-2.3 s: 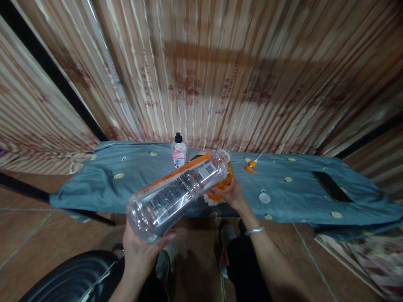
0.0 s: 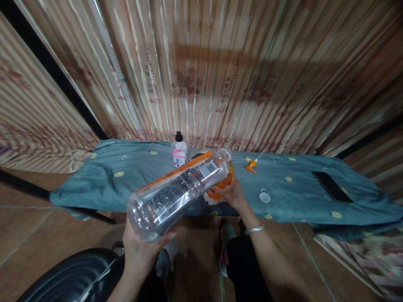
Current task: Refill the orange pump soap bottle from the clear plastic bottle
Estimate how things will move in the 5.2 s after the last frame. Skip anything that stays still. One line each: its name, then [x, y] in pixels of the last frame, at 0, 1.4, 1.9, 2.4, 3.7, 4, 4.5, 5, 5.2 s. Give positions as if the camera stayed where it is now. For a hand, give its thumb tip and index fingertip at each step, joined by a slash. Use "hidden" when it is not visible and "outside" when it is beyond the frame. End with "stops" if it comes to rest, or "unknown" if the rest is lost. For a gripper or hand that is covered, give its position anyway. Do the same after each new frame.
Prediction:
right hand: [211, 186]/[220, 172] [211, 186]/[220, 171] [211, 187]/[226, 164] [212, 187]/[226, 165] [212, 186]/[221, 173] stops

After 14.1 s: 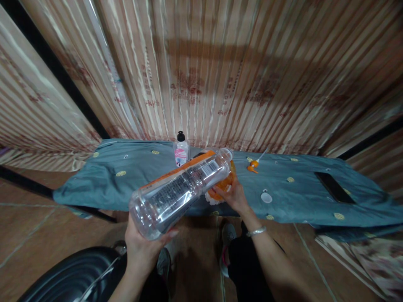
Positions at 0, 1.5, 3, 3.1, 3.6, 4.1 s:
right hand: [212, 186]/[223, 173] [212, 186]/[223, 173] [213, 186]/[223, 172] [212, 186]/[223, 172] [213, 186]/[223, 171] [212, 186]/[229, 165]

